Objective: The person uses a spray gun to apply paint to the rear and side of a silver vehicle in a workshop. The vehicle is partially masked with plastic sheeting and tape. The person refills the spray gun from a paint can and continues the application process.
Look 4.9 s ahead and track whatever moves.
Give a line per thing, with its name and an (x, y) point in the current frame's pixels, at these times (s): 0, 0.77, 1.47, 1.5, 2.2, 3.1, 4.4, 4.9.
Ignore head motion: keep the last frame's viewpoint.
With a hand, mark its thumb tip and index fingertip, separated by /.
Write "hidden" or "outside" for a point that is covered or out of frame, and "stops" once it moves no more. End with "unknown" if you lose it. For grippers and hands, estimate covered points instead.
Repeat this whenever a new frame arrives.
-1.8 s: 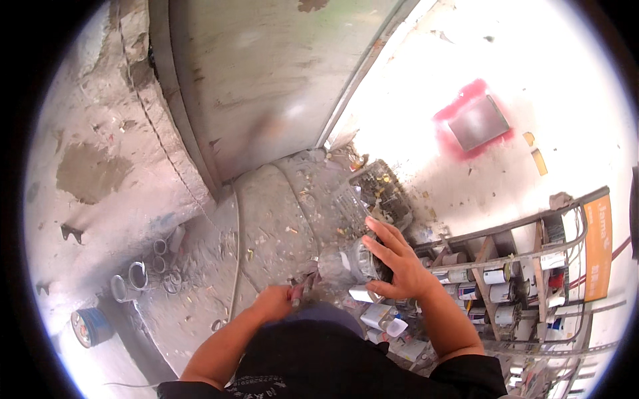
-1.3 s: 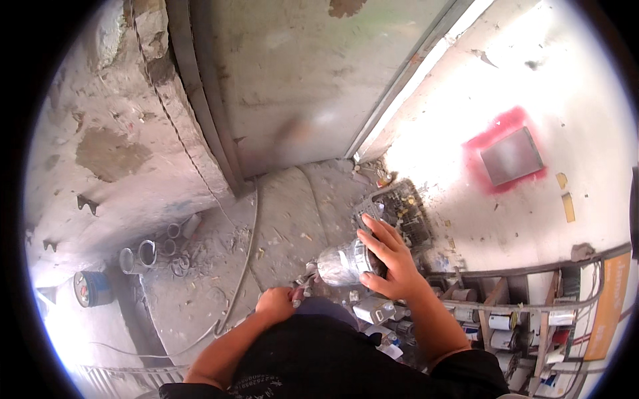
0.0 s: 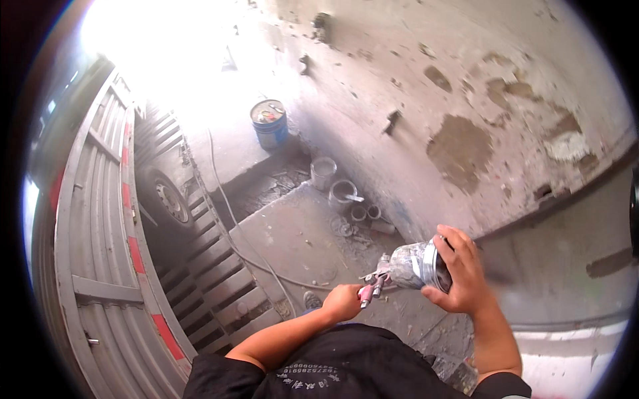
spray gun with metal cup: (395, 268) (290, 169) (263, 123) (263, 126) (229, 167) (258, 167) (306, 136) (311, 136)
gray air hose: (280, 283) (253, 227) (230, 184) (228, 186) (234, 225) (203, 181) (257, 244) (257, 244)
left hand: (365, 296)/(363, 295) (291, 211)/(290, 217) (278, 148)/(277, 143) (276, 151)/(276, 148) (227, 170)/(228, 174) (258, 180)/(255, 178) (227, 186)/(234, 191) (255, 263)/(258, 269)
right hand: (426, 283)/(443, 235) (291, 136)/(299, 108) (272, 166)/(266, 152) (271, 169)/(264, 156) (249, 194)/(244, 182) (272, 196)/(269, 191) (305, 173)/(308, 166) (305, 173)/(311, 166)

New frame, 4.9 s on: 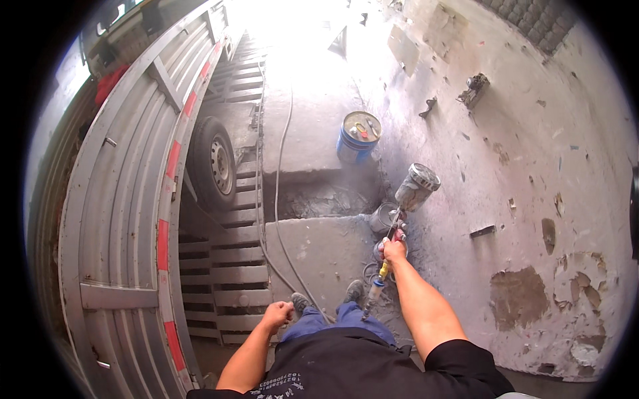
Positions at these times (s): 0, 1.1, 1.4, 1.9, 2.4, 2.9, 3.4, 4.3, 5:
spray gun with metal cup: (407, 203) (426, 69) (455, 24) (412, 19) (388, 34) (362, 9) outside outside outside
gray air hose: (300, 281) (314, 255) (303, 250) (301, 216) (282, 155) (284, 114) (285, 15) outside outside
left hand: (291, 303)/(291, 309) (314, 263)/(308, 265) (279, 263)/(275, 266) (273, 225)/(271, 232) (265, 161)/(261, 163) (272, 117)/(270, 123) (270, 58)/(268, 60) outside outside
right hand: (383, 239)/(390, 233) (387, 108)/(383, 101) (428, 54)/(426, 50) (405, 42)/(399, 44) (379, 49)/(374, 51) (357, 17)/(353, 18) (328, 2)/(325, 4) outside outside

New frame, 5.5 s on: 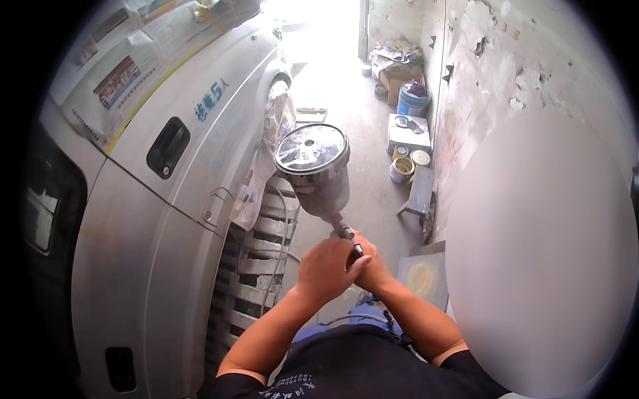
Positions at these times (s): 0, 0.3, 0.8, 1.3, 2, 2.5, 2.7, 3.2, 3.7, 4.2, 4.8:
spray gun with metal cup: (329, 204) (360, 152) (347, 118) (323, 108) (276, 171) (251, 216) (249, 216) (284, 133) (319, 108) (306, 130) (301, 135)
gray air hose: (344, 318) (362, 271) (324, 216) (314, 185) (304, 188) (318, 242) (314, 252) (298, 187) (297, 182) (301, 209) (300, 214)
left hand: (361, 256)/(348, 251) (380, 192)/(374, 193) (362, 147)/(359, 147) (300, 116)/(303, 121) (237, 215)/(255, 209) (324, 270)/(332, 267) (333, 273)/(342, 273) (343, 251)/(345, 256) (361, 229)/(351, 246) (356, 244)/(351, 255) (353, 243)/(353, 250)
right hand: (343, 251)/(341, 234) (357, 202)/(361, 192) (348, 158)/(352, 150) (328, 131)/(332, 137) (302, 162)/(302, 164) (278, 207)/(274, 208) (274, 208)/(273, 209) (294, 144)/(293, 146) (320, 122)/(318, 123) (307, 144)/(307, 143) (304, 150)/(302, 151)

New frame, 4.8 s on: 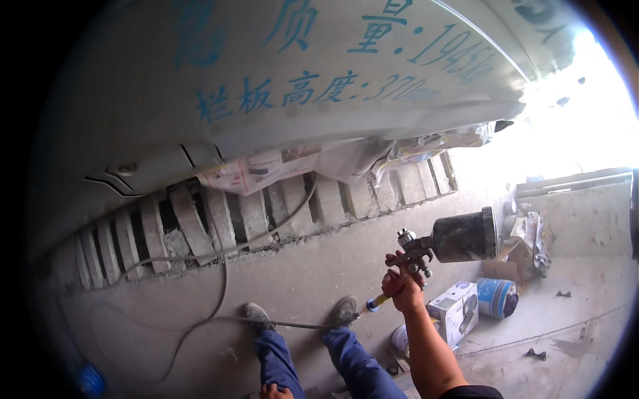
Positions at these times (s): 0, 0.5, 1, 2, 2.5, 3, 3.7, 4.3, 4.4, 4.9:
spray gun with metal cup: (433, 243) (434, 246) (488, 254) (513, 271) (511, 278) (555, 267) (590, 264) (622, 260) (622, 253) hidden
gray air hose: (275, 322) (277, 326) (282, 324) (331, 375) outside (413, 398) outside (431, 395) outside outside
left hand: (282, 386)/(274, 383) (280, 383)/(270, 380) (281, 380)/(269, 378) (290, 387)/(269, 375) (278, 360)/(264, 354) (274, 369)/(270, 370) (241, 351)/(240, 353) (251, 341)/(250, 344) stops
right hand: (404, 266)/(400, 253) (405, 272)/(397, 260) (454, 264)/(452, 255) (480, 297)/(471, 283) (493, 311)/(484, 295) (533, 296)/(523, 290) (566, 290)/(560, 279) (605, 269)/(597, 264) (604, 277)/(598, 267) (619, 267)/(613, 258)

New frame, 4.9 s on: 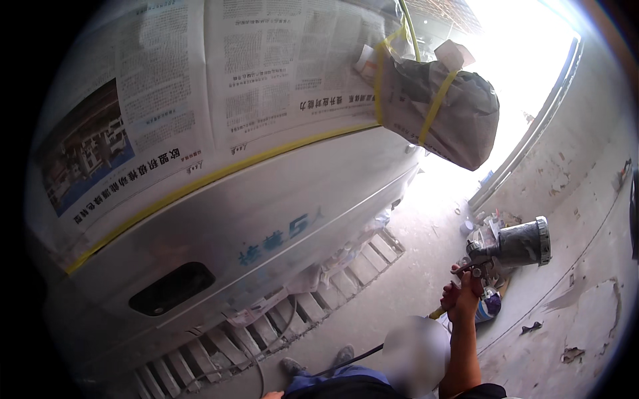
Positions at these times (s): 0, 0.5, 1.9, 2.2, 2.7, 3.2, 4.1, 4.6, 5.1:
spray gun with metal cup: (494, 253) (418, 310) (463, 276) (475, 246) (478, 211) (476, 188) (474, 165) (475, 167) (481, 156)
gray air hose: (329, 370) (345, 373) (426, 281) (435, 262) (438, 256) (446, 226) (472, 206) stops
left hand: (283, 390)/(284, 394) (279, 387)/(282, 390) (368, 334)/(360, 339) (388, 299)/(384, 307) (442, 301)/(436, 309) (445, 270)/(444, 276) (469, 242)/(470, 248) (464, 243)/(465, 247) (459, 250)/(459, 252)
right hand: (463, 274)/(460, 269) (397, 331)/(392, 323) (457, 279)/(455, 281) (463, 249)/(462, 253) (472, 219)/(469, 220) (473, 196)/(472, 196) (475, 173)/(471, 174) (477, 175)/(473, 177) (480, 164)/(475, 165)

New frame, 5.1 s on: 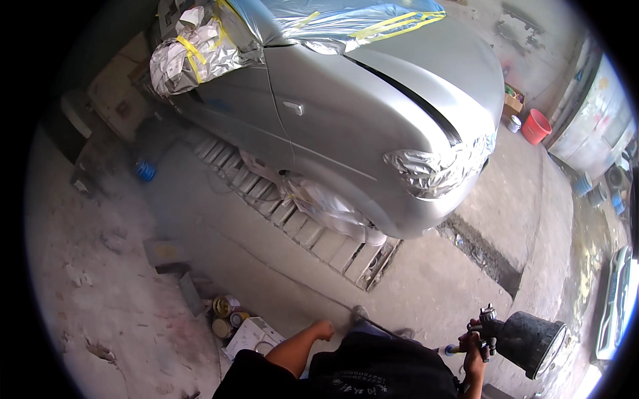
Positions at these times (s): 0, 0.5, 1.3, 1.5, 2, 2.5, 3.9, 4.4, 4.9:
spray gun with metal cup: (500, 332) (553, 317) (616, 287) (629, 272) (614, 227) (574, 187) (575, 114) (592, 141) (531, 37)
gray air hose: (344, 306) (372, 320) (461, 324) (466, 321) (421, 320) (448, 317) (459, 304) (454, 310) (420, 308)
left hand: (332, 334)/(330, 337) (378, 327)/(378, 322) (444, 334)/(453, 313) (450, 324)/(447, 318) (409, 317)/(399, 317) (436, 325)/(429, 326) (409, 305)/(403, 305) (403, 309)/(394, 309) (375, 301)/(367, 301)
right hand: (474, 333)/(474, 323) (526, 325)/(526, 311) (601, 294)/(595, 280) (612, 281)/(606, 267) (599, 246)/(594, 239) (570, 208)/(561, 206) (585, 151)/(570, 145) (592, 163)/(587, 164) (554, 70)/(540, 73)

